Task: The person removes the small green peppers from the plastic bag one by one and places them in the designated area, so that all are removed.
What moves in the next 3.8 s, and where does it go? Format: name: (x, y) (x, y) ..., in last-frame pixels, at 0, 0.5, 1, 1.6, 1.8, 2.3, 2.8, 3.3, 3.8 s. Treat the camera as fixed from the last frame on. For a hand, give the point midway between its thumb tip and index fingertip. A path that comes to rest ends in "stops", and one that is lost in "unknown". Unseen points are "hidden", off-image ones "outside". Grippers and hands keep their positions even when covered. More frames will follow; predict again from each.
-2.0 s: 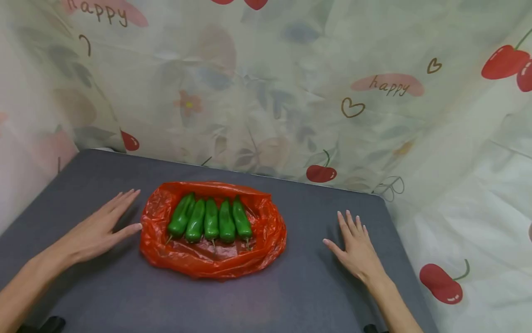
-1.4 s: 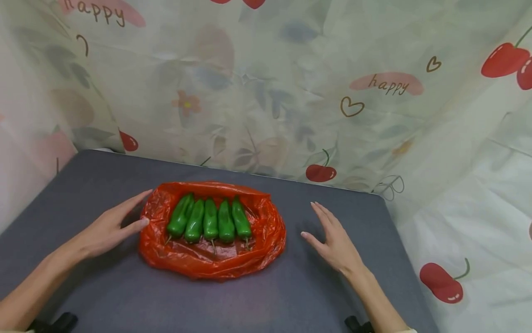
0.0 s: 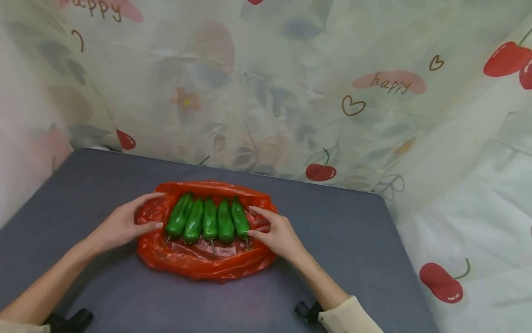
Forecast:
small green pepper: (239, 219) (239, 219) (240, 219) (239, 218) (241, 217) (250, 219) (270, 217) (290, 209) (298, 203)
right hand: (250, 217) (242, 222) (242, 218) (243, 218) (245, 219) (254, 224) (274, 223) (292, 216) (299, 209)

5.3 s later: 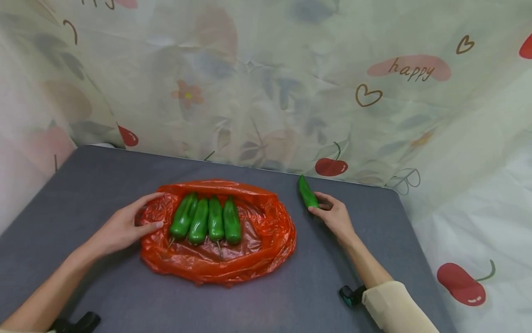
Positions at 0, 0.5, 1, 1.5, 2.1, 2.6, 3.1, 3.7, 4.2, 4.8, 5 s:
right hand: (310, 199) (320, 199) (312, 208) (293, 211) (265, 217) (248, 223) (238, 223) (233, 224) (233, 224) (237, 222) (239, 222)

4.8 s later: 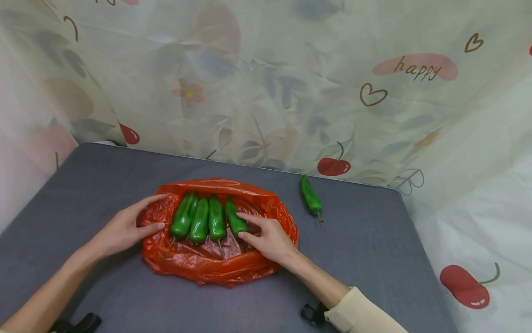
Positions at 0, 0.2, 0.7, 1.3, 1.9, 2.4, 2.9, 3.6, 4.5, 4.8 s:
small green pepper: (235, 219) (238, 220) (243, 221) (251, 221) (268, 222) (280, 218) (299, 211) (323, 202) (332, 197) (331, 196)
right hand: (238, 222) (241, 221) (247, 222) (256, 224) (273, 226) (286, 223) (304, 218) (325, 208) (334, 202) (333, 201)

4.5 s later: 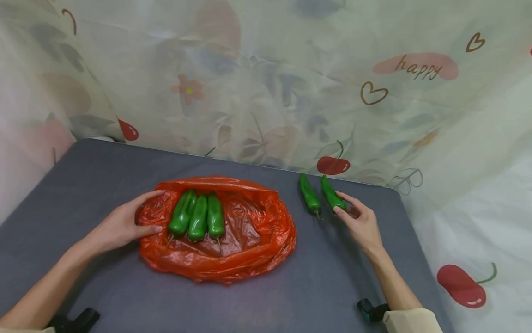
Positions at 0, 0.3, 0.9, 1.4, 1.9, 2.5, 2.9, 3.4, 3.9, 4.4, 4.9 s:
right hand: (333, 200) (332, 200) (328, 197) (323, 199) (323, 200) (326, 199) (318, 201) (299, 203) (279, 206) (258, 210) (243, 216)

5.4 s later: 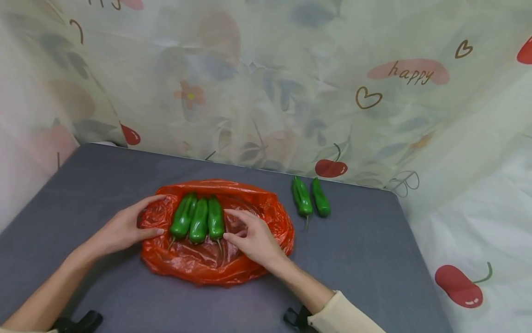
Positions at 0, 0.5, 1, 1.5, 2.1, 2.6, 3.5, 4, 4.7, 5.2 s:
small green pepper: (215, 219) (215, 218) (214, 218) (215, 217) (218, 217) (222, 215) (235, 216) (251, 214) (273, 213) (294, 211)
right hand: (226, 219) (218, 218) (215, 218) (211, 218) (218, 216) (227, 213) (244, 214) (261, 213) (281, 210) (300, 211)

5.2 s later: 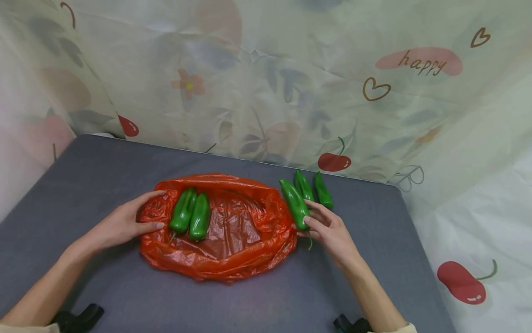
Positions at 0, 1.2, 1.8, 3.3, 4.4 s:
small green pepper: (296, 205) (335, 194) (341, 192) (339, 193) (337, 188)
right hand: (302, 206) (339, 198) (345, 193) (345, 198) (323, 203)

